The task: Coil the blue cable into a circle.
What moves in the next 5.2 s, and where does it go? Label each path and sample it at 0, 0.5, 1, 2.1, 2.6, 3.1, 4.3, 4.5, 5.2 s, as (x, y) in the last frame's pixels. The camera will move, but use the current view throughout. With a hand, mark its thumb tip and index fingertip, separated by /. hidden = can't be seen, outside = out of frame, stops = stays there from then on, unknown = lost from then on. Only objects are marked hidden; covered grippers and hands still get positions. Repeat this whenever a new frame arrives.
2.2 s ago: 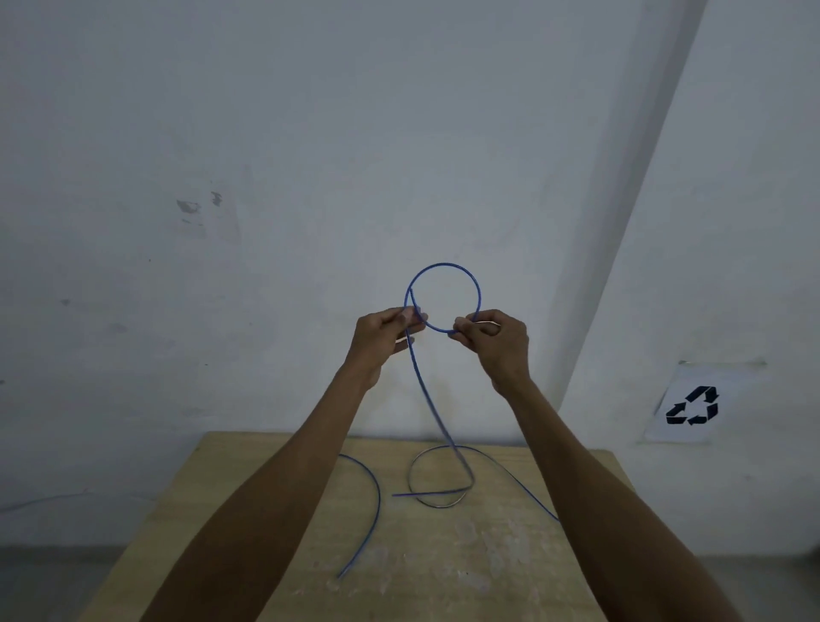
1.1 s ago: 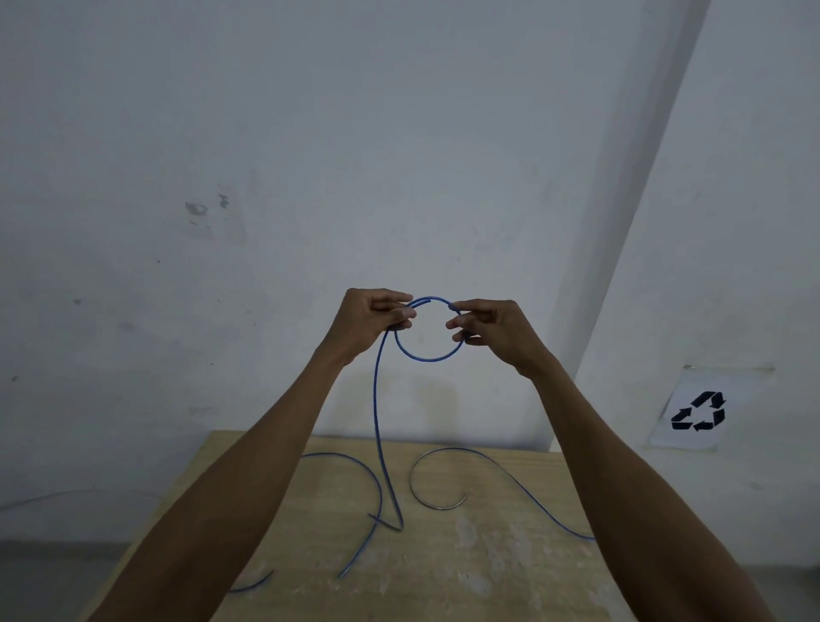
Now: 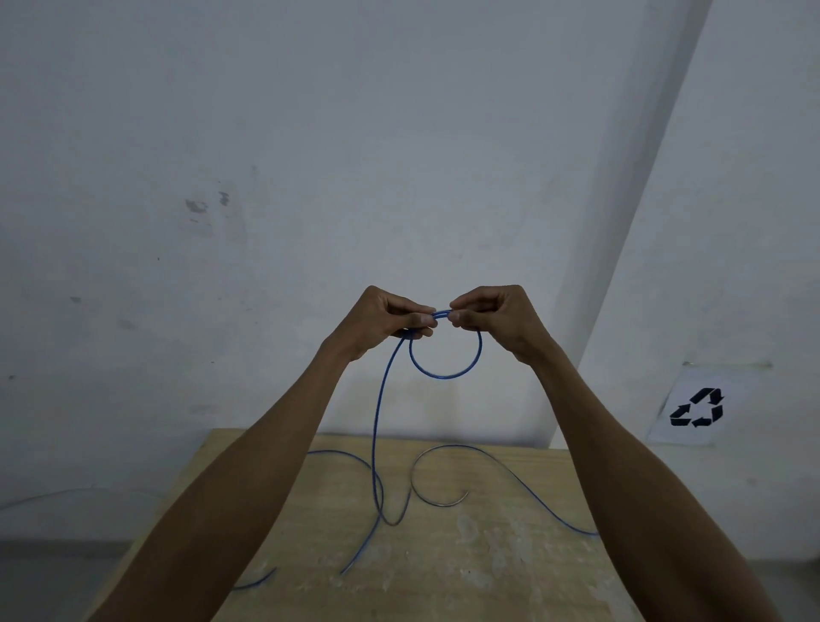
blue cable: (442, 377) (438, 371) (448, 371) (438, 342) (434, 364) (438, 370) (450, 381) (451, 389) (445, 335)
left hand: (428, 319)/(431, 313) (415, 314)/(419, 309) (419, 324)/(421, 319) (424, 307)/(423, 300) (408, 327)/(408, 319) (412, 328)/(414, 319) (432, 341)/(440, 311) (428, 341)/(434, 329) (425, 306)/(418, 300)
right hand: (454, 317)/(455, 309) (451, 312)/(452, 307) (453, 310)/(456, 305) (470, 366)/(468, 361) (469, 341)/(463, 322) (464, 321)/(459, 310) (459, 327)/(463, 320) (463, 331)/(465, 327) (468, 357)/(466, 354)

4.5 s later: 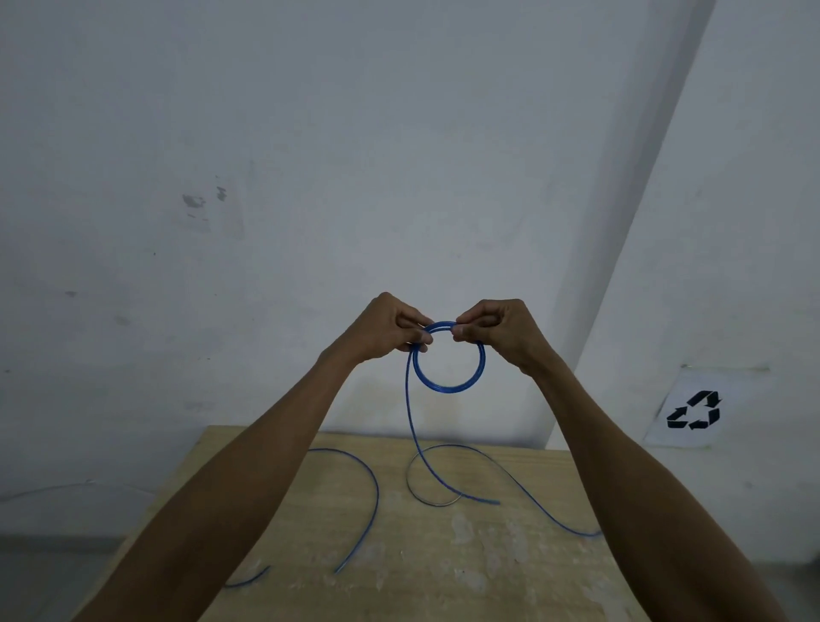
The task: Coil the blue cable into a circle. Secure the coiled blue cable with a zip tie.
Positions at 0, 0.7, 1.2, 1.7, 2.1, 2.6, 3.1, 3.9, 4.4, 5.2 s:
blue cable: (447, 389) (442, 334) (433, 381) (432, 378) (434, 379) (432, 379) (431, 380) (442, 440) (463, 485) (533, 545)
left hand: (424, 340)/(431, 328) (421, 304)/(415, 299) (407, 339)/(412, 330) (408, 332)/(414, 322) (411, 324)/(419, 320) (406, 324)/(419, 315) (413, 316)/(416, 295) (429, 377)/(434, 377) (456, 421)/(460, 423) (532, 484)/(536, 485)
right hand: (459, 330)/(462, 326) (464, 356)/(462, 353) (477, 327)/(469, 317) (467, 318)/(454, 312) (466, 321)/(454, 309) (462, 319)/(454, 314) (453, 315)/(447, 312) (463, 385)/(460, 374) (491, 447)/(490, 426) outside

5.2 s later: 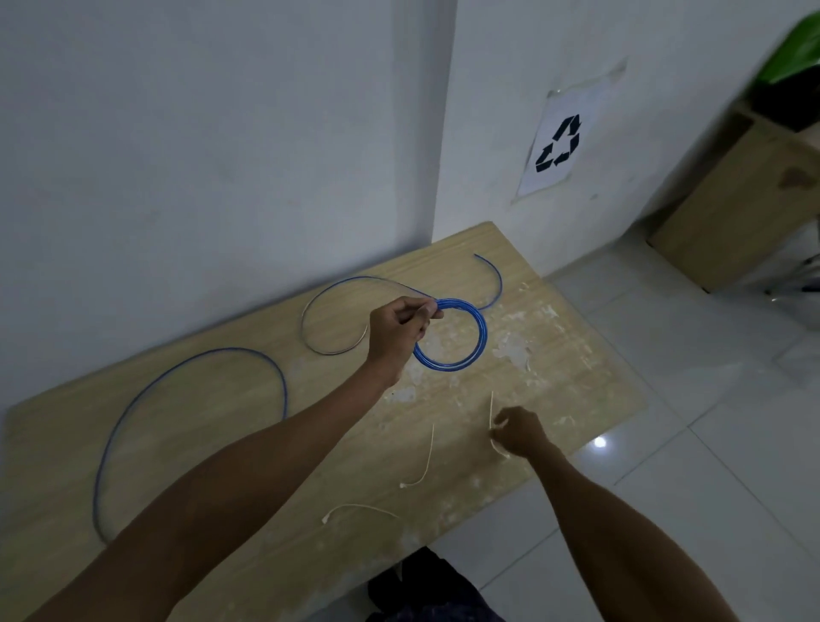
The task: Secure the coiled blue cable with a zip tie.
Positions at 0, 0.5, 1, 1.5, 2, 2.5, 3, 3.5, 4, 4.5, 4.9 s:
blue cable: (450, 367) (428, 310) (313, 151) (259, 139) (277, 166) (262, 175) (256, 210) (250, 208) (253, 199) (254, 209) (258, 210)
white zip tie: (492, 426) (461, 326) (254, 9) outside outside outside outside (73, 15) (85, 13) (73, 4) outside
left hand: (432, 308)/(436, 307) (405, 248)/(410, 248) (247, 24)/(261, 27) outside (196, 15)/(204, 24) (160, 28)/(177, 45) (185, 88)/(192, 90) (181, 79)/(174, 57) (179, 57)/(166, 23) (185, 64)/(168, 22) (192, 64)/(174, 19)
right hand: (491, 434)/(498, 426) (467, 353)/(467, 354) (355, 47)/(348, 31) outside outside (225, 105)/(206, 85) (205, 80)/(198, 88) (197, 79)/(188, 80) (212, 73)/(192, 71) (204, 70)/(193, 76) (215, 70)/(200, 72)

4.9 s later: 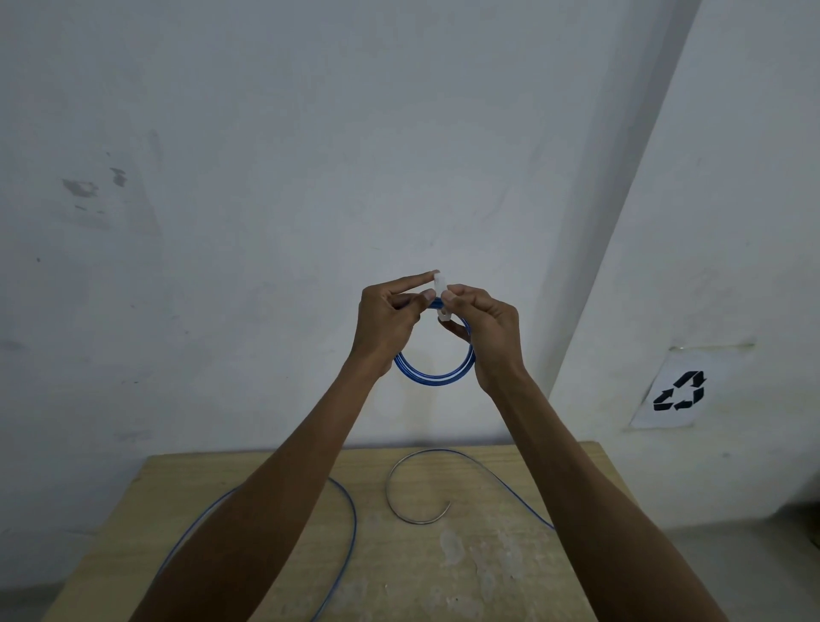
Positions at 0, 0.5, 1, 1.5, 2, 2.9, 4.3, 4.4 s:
white zip tie: (441, 291) (444, 293) (440, 296) (437, 294) (437, 293) (444, 311) (422, 293) (420, 296)
left hand: (432, 293)/(432, 272) (435, 291)/(437, 272) (430, 298)/(430, 281) (425, 297)/(428, 283) (426, 295)/(425, 282) (435, 301)/(437, 293) (410, 289)/(416, 287) (408, 292)/(414, 292)

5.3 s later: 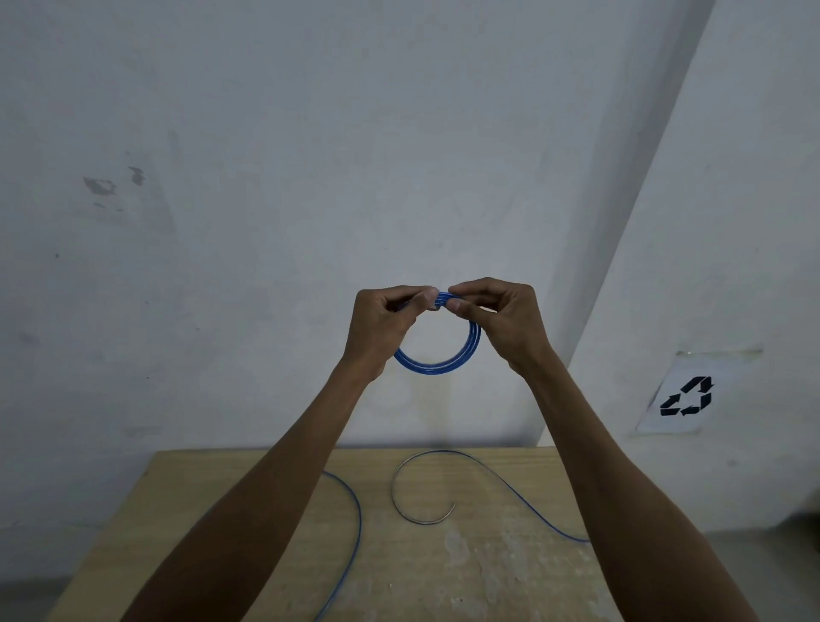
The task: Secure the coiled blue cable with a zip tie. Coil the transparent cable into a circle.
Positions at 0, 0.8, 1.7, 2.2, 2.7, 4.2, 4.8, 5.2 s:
blue cable: (434, 369) (459, 389) (507, 408) (560, 445) (553, 481) (545, 480) stops
white zip tie: (434, 299) (463, 290) (510, 342) (558, 394) (552, 435) (554, 427) hidden hidden
transparent cable: (480, 460) (480, 460) (480, 460) (480, 460) (480, 460) (499, 445) (385, 321) (379, 306)
left hand: (430, 292)/(434, 292) (457, 308)/(462, 308) (489, 354)/(490, 342) (545, 425)/(536, 402) (543, 464)/(539, 455) (500, 428)/(497, 426) (380, 328)/(389, 333) (372, 314)/(388, 307)
right hand: (450, 305)/(451, 294) (463, 273)/(458, 277) (537, 392)/(543, 374) (580, 435)/(587, 430) (570, 476)/(576, 473) (570, 501)/(565, 492) (462, 302)/(458, 306) (438, 282)/(433, 292)

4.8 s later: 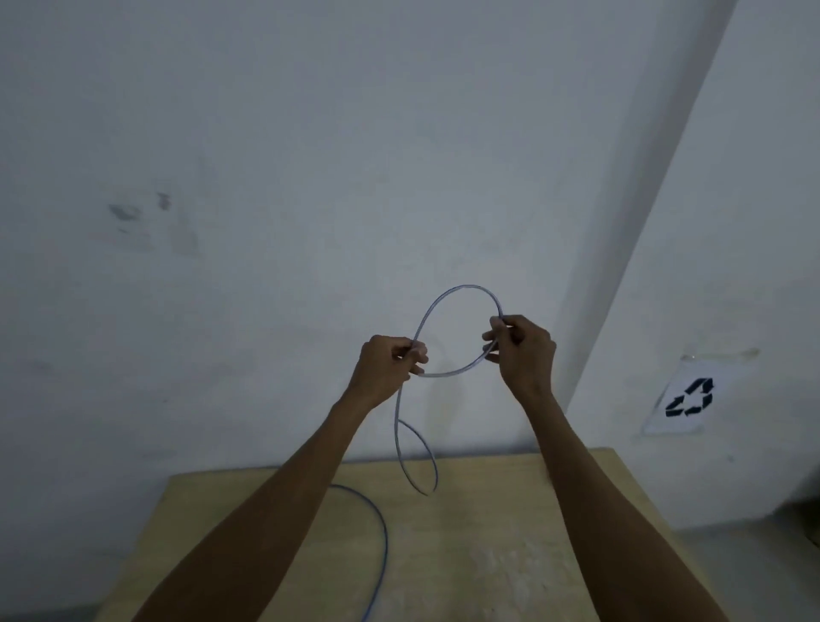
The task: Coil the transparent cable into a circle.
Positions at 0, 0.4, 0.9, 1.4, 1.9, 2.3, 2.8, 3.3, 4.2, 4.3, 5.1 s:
transparent cable: (415, 340) (414, 328) (430, 375) (439, 379) (446, 372) (449, 382) (451, 375) (446, 382) (420, 308) (424, 305) (448, 372)
left hand: (417, 350)/(425, 354) (420, 340)/(434, 331) (419, 315)/(439, 315) (420, 316)/(437, 310) (426, 316)/(442, 310) (429, 317)/(442, 313) (414, 330)/(425, 320) (424, 336)/(425, 326) (417, 289)/(412, 279) (422, 285)/(414, 274) (425, 338)/(425, 324)
right hand: (497, 322)/(492, 326) (477, 305)/(472, 314) (460, 313)/(459, 297) (468, 316)/(467, 316) (479, 329)/(476, 305) (474, 328)/(474, 310) (467, 312)/(469, 306) (464, 328)/(471, 321) (484, 329)/(483, 358) (459, 363)/(463, 409) (487, 337)/(485, 321)

